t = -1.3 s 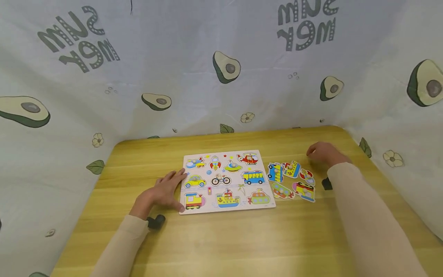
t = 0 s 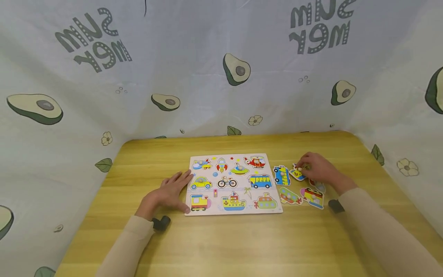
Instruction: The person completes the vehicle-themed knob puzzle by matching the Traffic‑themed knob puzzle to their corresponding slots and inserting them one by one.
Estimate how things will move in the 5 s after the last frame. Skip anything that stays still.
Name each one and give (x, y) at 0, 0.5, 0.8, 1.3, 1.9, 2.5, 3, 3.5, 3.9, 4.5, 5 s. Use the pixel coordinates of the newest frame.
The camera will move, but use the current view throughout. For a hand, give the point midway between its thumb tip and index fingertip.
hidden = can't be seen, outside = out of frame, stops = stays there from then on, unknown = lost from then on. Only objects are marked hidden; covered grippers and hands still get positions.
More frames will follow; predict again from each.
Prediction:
yellow and blue ship puzzle piece: (298, 173) (292, 165) (273, 167) (239, 196) (232, 202) stops
right hand: (308, 172) (302, 165) (284, 167) (250, 194) (241, 202) (240, 202) (265, 189) (296, 172) (288, 175) (292, 173) (289, 171)

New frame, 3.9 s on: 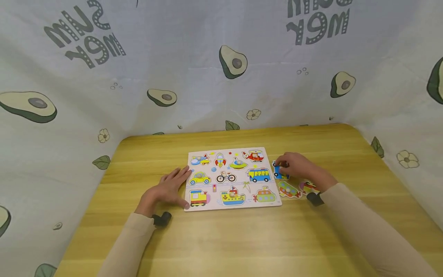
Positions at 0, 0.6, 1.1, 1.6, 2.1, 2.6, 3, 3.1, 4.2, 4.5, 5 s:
blue and yellow bus puzzle piece: (281, 170) (281, 168) (279, 165) (244, 176) (220, 184) (240, 169) (259, 168) (259, 169) stops
right hand: (286, 170) (290, 167) (288, 166) (252, 177) (229, 186) (251, 170) (269, 168) (269, 169) (266, 174) (266, 175) (267, 171)

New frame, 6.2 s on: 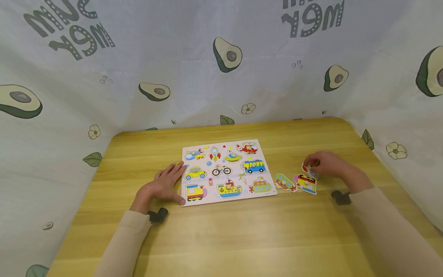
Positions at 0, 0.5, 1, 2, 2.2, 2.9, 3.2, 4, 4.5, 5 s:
red-finned rocket puzzle piece: (310, 170) (308, 164) (305, 167) (274, 156) (258, 155) (229, 156) (218, 156) stops
right hand: (317, 169) (317, 167) (316, 165) (285, 156) (269, 156) (237, 157) (228, 156) (223, 154) stops

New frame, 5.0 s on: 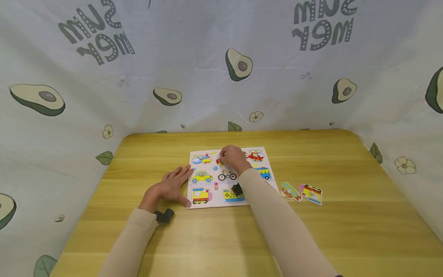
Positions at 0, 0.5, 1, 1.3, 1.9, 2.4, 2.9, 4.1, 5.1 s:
yellow and red train puzzle piece: (311, 194) (311, 194) (311, 194) (311, 194) (312, 191) (308, 185) (285, 176) (209, 196) (202, 195)
right hand: (228, 161) (231, 154) (294, 167) (322, 183) (321, 196) (319, 190) (296, 178) (218, 195) (210, 196)

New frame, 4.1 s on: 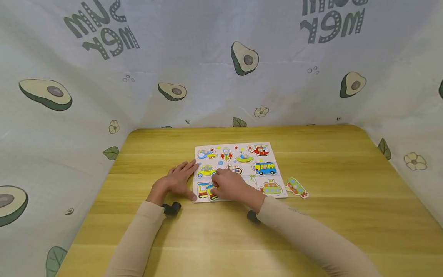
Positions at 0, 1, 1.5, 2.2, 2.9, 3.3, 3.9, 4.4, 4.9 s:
left hand: (206, 181) (206, 181) (206, 181) (205, 181) (215, 149) (234, 145) unknown
right hand: (223, 191) (215, 192) (212, 190) (216, 189) (283, 150) (257, 147) (262, 140) (276, 159) (303, 184)

